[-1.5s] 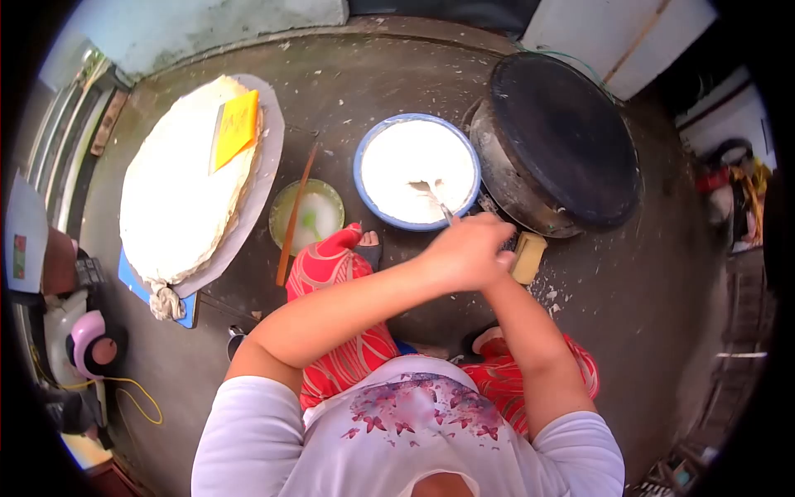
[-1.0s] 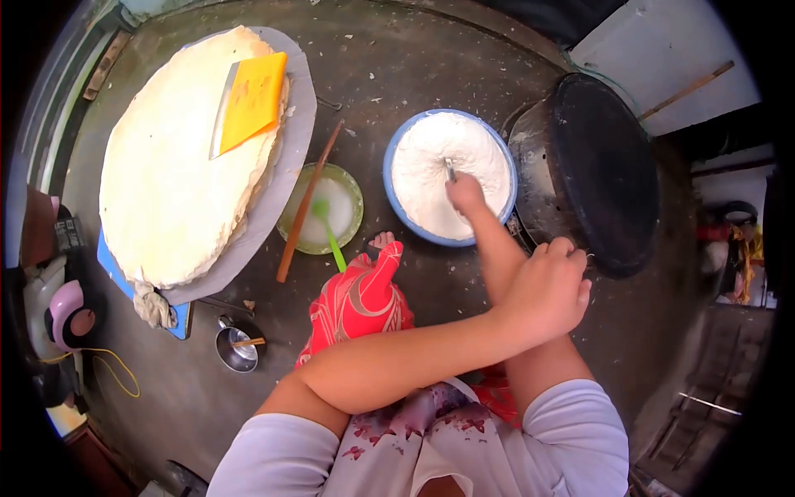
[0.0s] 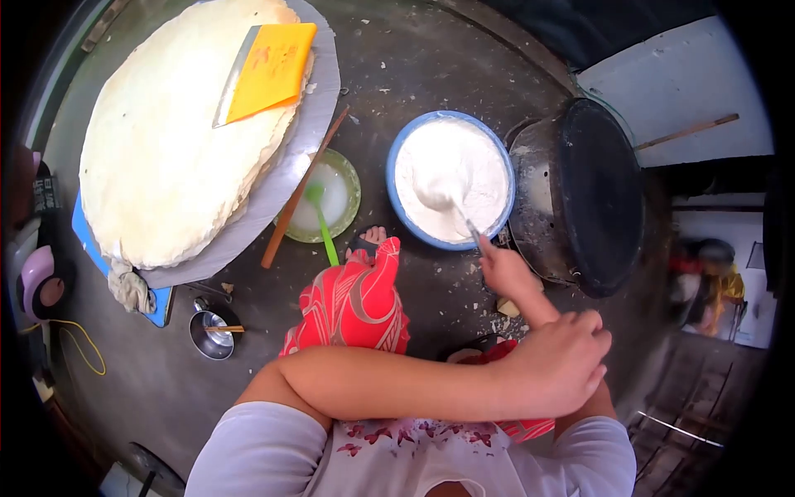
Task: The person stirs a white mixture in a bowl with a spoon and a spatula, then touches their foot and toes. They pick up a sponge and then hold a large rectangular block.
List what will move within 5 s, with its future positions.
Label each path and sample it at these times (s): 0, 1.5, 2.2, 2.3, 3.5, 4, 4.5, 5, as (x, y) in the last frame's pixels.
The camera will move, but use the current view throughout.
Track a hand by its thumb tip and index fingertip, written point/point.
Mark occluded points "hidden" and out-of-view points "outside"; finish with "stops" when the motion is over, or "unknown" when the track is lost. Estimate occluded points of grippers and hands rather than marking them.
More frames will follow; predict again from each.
metal ladle spoon: (465, 217) (443, 199) (458, 190) (461, 186) (436, 187) (448, 220) (487, 217) (471, 175)
left hand: (589, 371)/(597, 341) (584, 346)/(581, 327) (581, 348)/(575, 334) (585, 339)/(580, 326) (582, 331)/(575, 318) (585, 349)/(580, 333) (588, 341)/(585, 326) (585, 329)/(578, 316)
right hand: (484, 262)/(483, 239) (451, 227)/(451, 206) (466, 214)/(466, 202) (463, 204)/(465, 192) (443, 210)/(443, 188) (464, 251)/(460, 227) (503, 254)/(502, 233) (473, 188)/(474, 190)

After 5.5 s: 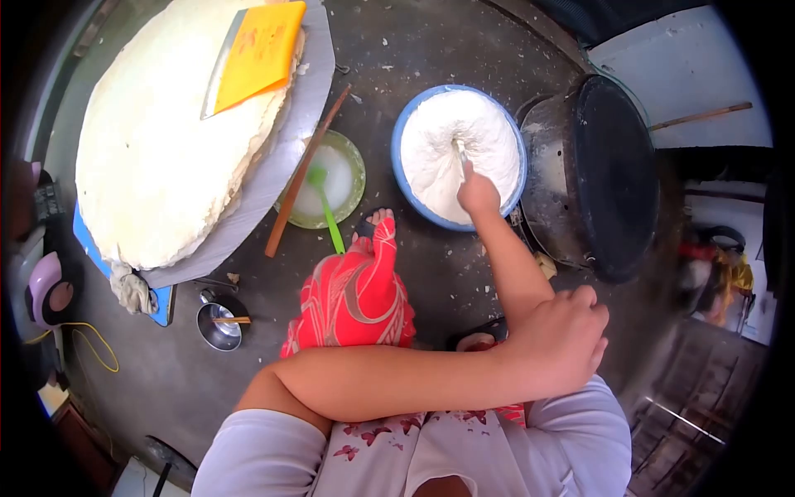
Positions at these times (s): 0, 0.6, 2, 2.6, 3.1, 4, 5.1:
metal ladle spoon: (462, 153) (452, 171) (449, 161) (458, 198) (449, 156) (440, 156) (458, 202)
left hand: (594, 345)/(591, 325) (593, 358)/(596, 333) (596, 333)/(591, 317) (599, 321)/(589, 309) (603, 315)/(597, 298) (597, 316)/(593, 296) (602, 332)/(600, 308)
right hand: (467, 182)/(471, 163) (463, 204)/(462, 182) (459, 185)/(458, 162) (473, 257)/(477, 237) (444, 188)/(448, 175) (433, 188)/(438, 176) (482, 247)/(476, 231)

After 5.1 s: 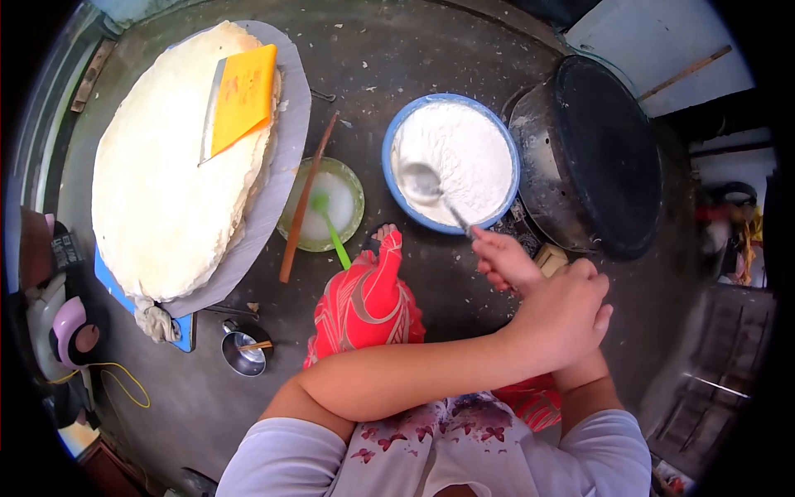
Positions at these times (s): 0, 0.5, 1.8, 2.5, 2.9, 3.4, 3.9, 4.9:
metal ladle spoon: (447, 205) (434, 167) (454, 184) (460, 184) (495, 199) (470, 192) (469, 208) (510, 206)
left hand: (600, 309)/(596, 285) (597, 283)/(590, 266) (598, 272)/(588, 260) (595, 288)/(585, 278) (597, 296)/(586, 293) (596, 297)/(583, 290) (598, 296)/(587, 293) (601, 291)/(591, 289)
right hand: (475, 245)/(471, 230) (435, 174)/(433, 182) (463, 204)/(465, 195) (468, 196)/(471, 182) (528, 234)/(522, 216) (485, 213)/(484, 204) (487, 235)/(483, 227) (541, 227)/(538, 217)

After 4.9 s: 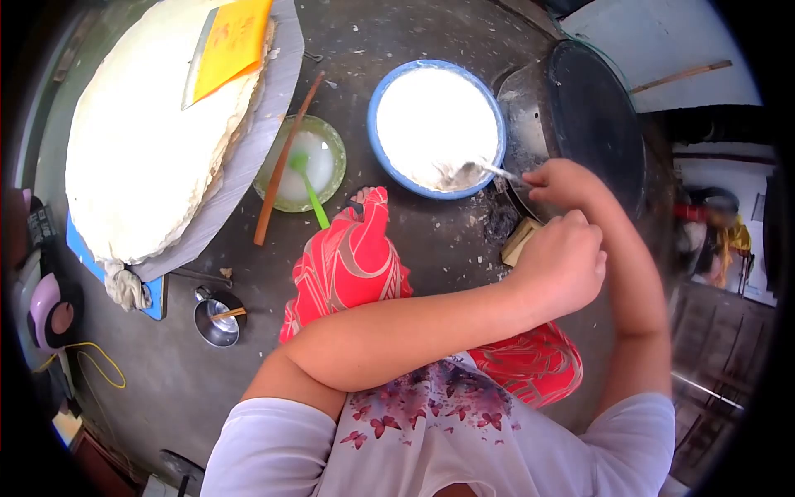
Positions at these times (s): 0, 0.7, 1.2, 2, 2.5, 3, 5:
metal ladle spoon: (499, 171) (490, 174) (496, 140) (477, 126) (451, 124) (443, 164) (494, 144)
left hand: (598, 256)/(587, 253) (591, 263)/(579, 260) (587, 253)/(574, 250) (594, 262)/(590, 245) (593, 256)/(586, 238) (595, 287)/(592, 264) (594, 240)/(585, 218)
right hand: (530, 195)/(527, 185) (515, 189)/(508, 188) (507, 155)/(506, 152) (479, 138)/(476, 144) (453, 138)/(455, 131) (458, 192)/(455, 174) (527, 194)/(524, 180)

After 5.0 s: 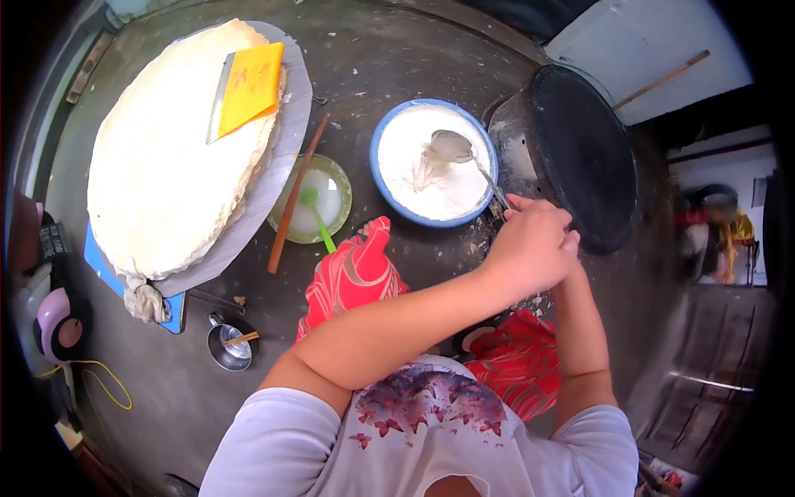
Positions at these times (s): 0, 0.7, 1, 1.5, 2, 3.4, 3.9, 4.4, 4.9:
metal ladle spoon: (479, 169) (425, 210) (425, 210) (425, 210) (425, 210) (422, 191) (420, 188) (417, 182) (413, 185)
green spatula: (319, 220) (319, 220) (319, 220) (319, 220) (344, 218) (443, 200) (449, 201) (445, 199) (445, 208)
left hand: (569, 237)/(561, 221) (494, 151)/(483, 139) (366, 199)/(369, 185) (324, 241)/(323, 246) (351, 238)/(356, 236) (406, 203)/(415, 214) (404, 203)/(409, 211) (390, 210)/(382, 210) (394, 201)/(398, 208)
right hand: (512, 210)/(510, 199) (409, 276)/(416, 255) (432, 293)/(428, 284) (443, 295)/(439, 289) (444, 261)/(435, 255) (463, 236)/(461, 230) (466, 237)/(465, 232) (460, 233)/(460, 224) (458, 246)/(456, 238)

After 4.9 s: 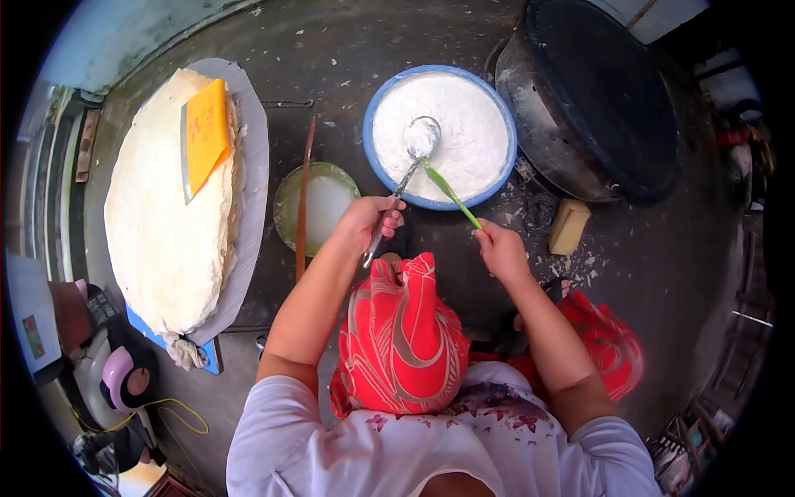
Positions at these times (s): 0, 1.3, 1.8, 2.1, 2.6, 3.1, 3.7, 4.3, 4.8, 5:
metal ladle spoon: (405, 180) (395, 180) (395, 183) (393, 182) (398, 185) (394, 178) (398, 170) (394, 157) (391, 163) (391, 163)
green spatula: (452, 195) (464, 173) (446, 158) (428, 166) (454, 153) (452, 144) (455, 144) (448, 151) (447, 150) (462, 143)
left hand: (393, 199)/(399, 207) (384, 212)/(387, 220) (367, 223)/(373, 237) (365, 221)/(369, 235) (360, 225)/(362, 236) (355, 223)/(351, 223) (364, 223)/(369, 229) (365, 218)/(375, 231) stops
right hand: (477, 234)/(476, 224) (486, 214)/(484, 205) (477, 199)/(473, 182) (470, 202)/(463, 184) (488, 192)/(483, 176) (487, 191)/(485, 179) (486, 195)/(483, 181) (486, 203)/(486, 181) stops

